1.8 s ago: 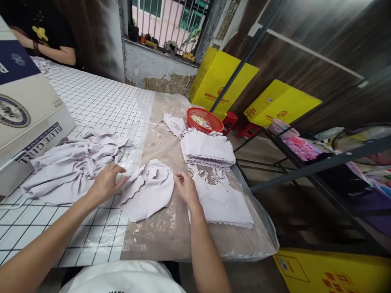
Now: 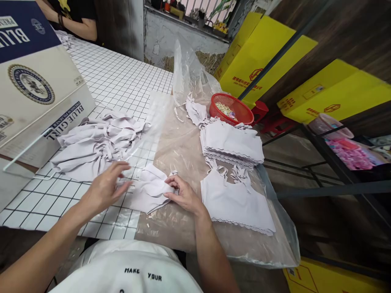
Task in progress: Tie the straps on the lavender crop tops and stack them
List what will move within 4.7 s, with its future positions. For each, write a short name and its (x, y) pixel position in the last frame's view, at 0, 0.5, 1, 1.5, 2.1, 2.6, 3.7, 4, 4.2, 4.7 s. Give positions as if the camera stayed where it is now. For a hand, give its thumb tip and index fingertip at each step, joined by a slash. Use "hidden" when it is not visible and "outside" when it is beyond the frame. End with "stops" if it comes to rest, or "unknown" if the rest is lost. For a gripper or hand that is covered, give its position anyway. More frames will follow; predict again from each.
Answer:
lavender crop top: (148, 189) (151, 178) (136, 169) (169, 173) (164, 170) (156, 186) (162, 195) (165, 196) (155, 199) (154, 197)
left hand: (134, 180)/(133, 170) (150, 150)/(143, 154) (152, 140)/(141, 145) (139, 175)/(134, 175) (133, 175)/(137, 179) (140, 203)/(137, 202) (132, 216)/(135, 219) (122, 212)/(126, 213) (112, 212)/(113, 210) (118, 202)/(114, 210)
right hand: (164, 194)/(165, 184) (191, 183)/(190, 180) (196, 144)/(201, 141) (196, 168)/(196, 162) (203, 180)/(199, 181) (163, 201)/(167, 198) (201, 210)/(198, 210) (208, 218)/(206, 221) (209, 218)/(209, 225) (171, 217)/(173, 210)

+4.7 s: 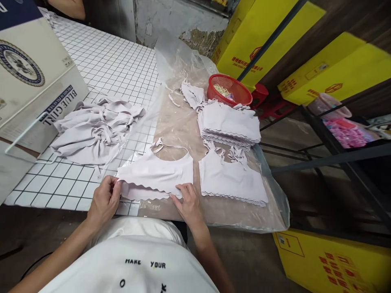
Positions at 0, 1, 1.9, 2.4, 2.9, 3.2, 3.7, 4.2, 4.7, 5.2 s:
lavender crop top: (156, 176) (166, 179) (158, 181) (155, 187) (159, 196) (179, 126) (160, 176) (161, 181) (158, 180) (165, 183)
left hand: (121, 180)/(118, 187) (140, 192)/(135, 190) (129, 185)/(117, 191) (125, 188)/(107, 194) (115, 161)/(102, 162) (133, 94)/(130, 100) (127, 167)/(121, 172) (118, 180)/(120, 166) (127, 184)/(132, 167) (179, 174)/(185, 169)
right hand: (172, 193)/(174, 188) (206, 191)/(203, 190) (188, 198)/(190, 200) (200, 200)/(200, 207) (232, 180)/(233, 183) (233, 122)/(237, 126) (196, 185)/(196, 191) (193, 192)/(190, 192) (182, 191)/(182, 176) (187, 149)/(189, 150)

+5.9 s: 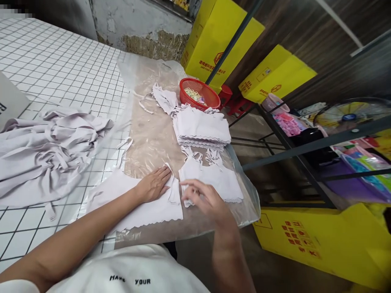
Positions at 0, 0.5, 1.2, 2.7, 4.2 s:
right hand: (184, 190)/(177, 185) (165, 167)/(171, 171) (164, 170)/(169, 173) (181, 172)/(181, 178) (164, 176)/(166, 182)

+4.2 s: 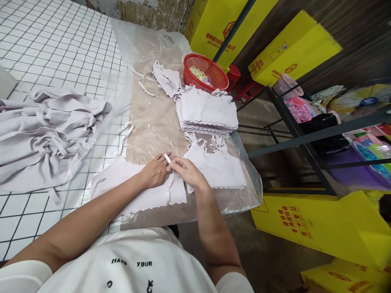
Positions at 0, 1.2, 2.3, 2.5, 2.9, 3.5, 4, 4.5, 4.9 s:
lavender crop top: (141, 190) (149, 189) (148, 188) (147, 188) (146, 191) (145, 190) (145, 192) stops
left hand: (170, 171)/(174, 166) (181, 148)/(175, 152) (171, 144)/(164, 148) (165, 158)/(161, 159) (162, 165)/(161, 169) (157, 174)/(157, 175) stops
right hand: (168, 163)/(169, 170) (166, 163)/(166, 161) (166, 163)/(165, 167) (166, 162)/(168, 167) (164, 164)/(165, 166) (163, 169)/(166, 167) (165, 172)/(167, 171) stops

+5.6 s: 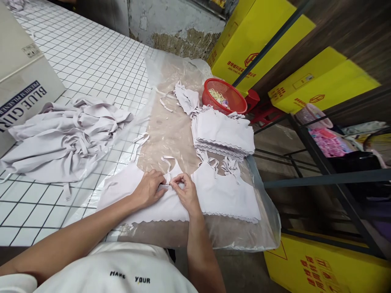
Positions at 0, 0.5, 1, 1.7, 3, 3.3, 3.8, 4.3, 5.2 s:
lavender crop top: (147, 201) (147, 200) (147, 199) (143, 197) (140, 198) (137, 200) (136, 200) (132, 203) (136, 200)
left hand: (165, 187)/(163, 187) (167, 186)/(167, 186) (166, 186)/(167, 187) (130, 179)/(136, 175) (131, 180)/(141, 170) (131, 180)/(141, 171) (131, 180)/(140, 172) (134, 179)/(132, 189) (136, 175)/(125, 192)
right hand: (171, 181)/(174, 182) (173, 165)/(172, 168) (174, 156)/(175, 154) (139, 150)/(144, 155) (138, 166)/(140, 168) (133, 163)/(137, 168) (145, 188)/(143, 190) (137, 187)/(137, 187) (139, 190)/(134, 188)

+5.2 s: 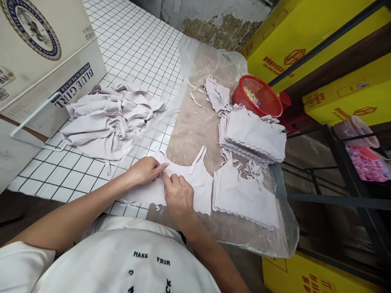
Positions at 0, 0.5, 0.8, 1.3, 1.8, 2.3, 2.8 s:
left hand: (170, 165)/(158, 178) (172, 159)/(170, 168) (174, 154)/(175, 162) (168, 144)/(167, 150) (165, 162)/(163, 161) (158, 175)/(157, 170) (159, 175)/(159, 174)
right hand: (169, 179)/(163, 176) (167, 168)/(163, 169) (165, 161)/(165, 161) (168, 180)/(167, 185) (174, 163)/(172, 163) (164, 166)/(165, 164) (163, 167)/(165, 167)

